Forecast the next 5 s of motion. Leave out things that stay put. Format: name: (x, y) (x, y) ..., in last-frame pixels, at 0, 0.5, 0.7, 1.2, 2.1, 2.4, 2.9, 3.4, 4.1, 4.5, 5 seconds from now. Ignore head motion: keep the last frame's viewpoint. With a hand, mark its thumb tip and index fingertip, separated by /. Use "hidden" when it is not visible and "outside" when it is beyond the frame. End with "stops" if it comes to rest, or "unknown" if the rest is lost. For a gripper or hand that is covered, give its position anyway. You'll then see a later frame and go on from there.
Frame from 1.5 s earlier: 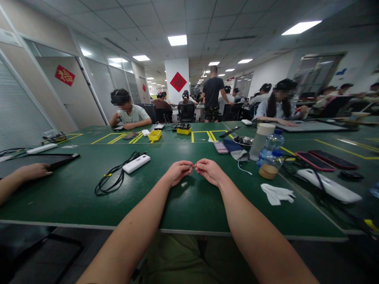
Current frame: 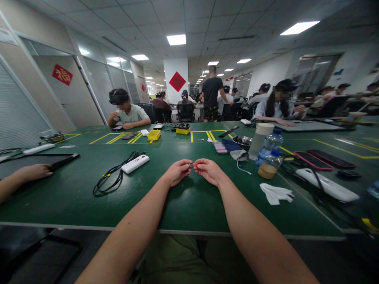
right hand: (198, 167)/(197, 164) (197, 167)/(197, 164) (195, 167)/(196, 165) (191, 172)/(194, 171) (194, 166)/(194, 167) (192, 169)/(193, 167) (194, 171)/(191, 167) (194, 168)/(193, 168) (195, 163)/(194, 167) (194, 166)/(195, 165) (193, 163)/(193, 161)

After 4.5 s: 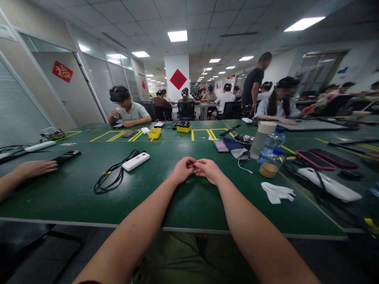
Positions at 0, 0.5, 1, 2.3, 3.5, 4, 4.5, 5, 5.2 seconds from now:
left hand: (195, 170)/(196, 163) (189, 164)/(190, 160) (188, 168)/(190, 163) (188, 166)/(189, 165) (137, 174)/(138, 171) (191, 170)/(187, 165) (197, 170)/(199, 169) stops
right hand: (194, 164)/(196, 164) (194, 161)/(194, 160) (195, 161)/(194, 163) (198, 162)/(198, 165) (197, 164)/(197, 168) (198, 163)/(197, 166) (202, 167)/(200, 167) (201, 170)/(200, 169) (201, 170)/(201, 171)

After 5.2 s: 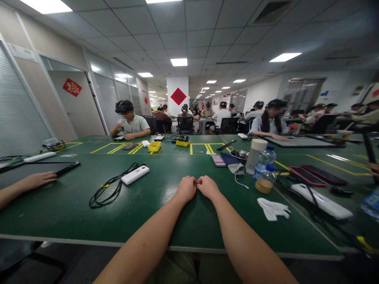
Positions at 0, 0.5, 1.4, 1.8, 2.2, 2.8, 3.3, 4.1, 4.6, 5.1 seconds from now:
left hand: (193, 185)/(196, 185) (193, 185)/(196, 184) (194, 181)/(194, 177) (192, 179)/(194, 178) (194, 182)/(195, 179) (193, 177)/(193, 177) (194, 178)/(195, 177) stops
right hand: (199, 185)/(199, 185) (199, 185)/(198, 185) (195, 183)/(195, 179) (198, 182)/(196, 177) (197, 180)/(197, 177) (195, 183)/(194, 179) (197, 178)/(198, 178) (198, 177)/(199, 177) (197, 178)/(198, 180) (201, 172)/(199, 178)

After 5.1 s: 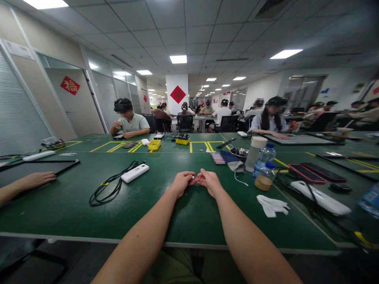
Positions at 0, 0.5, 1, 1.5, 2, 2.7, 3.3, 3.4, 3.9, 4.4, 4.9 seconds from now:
right hand: (201, 169)/(199, 175) (199, 177)/(198, 175) (199, 177)/(198, 175) (197, 177)/(197, 177) (196, 178)/(197, 177) (197, 180)/(196, 177) (196, 179)/(197, 177) (196, 179)/(197, 177) (198, 177)/(197, 176) stops

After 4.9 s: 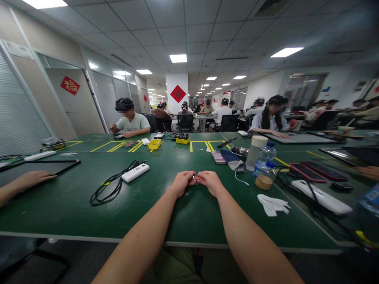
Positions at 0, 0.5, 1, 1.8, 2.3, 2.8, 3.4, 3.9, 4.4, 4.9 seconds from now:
left hand: (194, 173)/(196, 174) (195, 177)/(195, 173) (194, 177)/(195, 173) (192, 175)/(195, 173) (193, 175)/(195, 173) (196, 178)/(197, 175) (194, 176)/(196, 173) (192, 174)/(195, 173) (195, 179)/(196, 174) (188, 169)/(194, 173)
right hand: (197, 174)/(198, 176) (197, 176)/(198, 174) (197, 176)/(198, 175) (198, 177)/(197, 175) (197, 174)/(198, 175) (196, 177)/(197, 175) (198, 175)/(198, 175) (197, 174)/(198, 175) (196, 177)/(197, 174) (202, 167)/(198, 174)

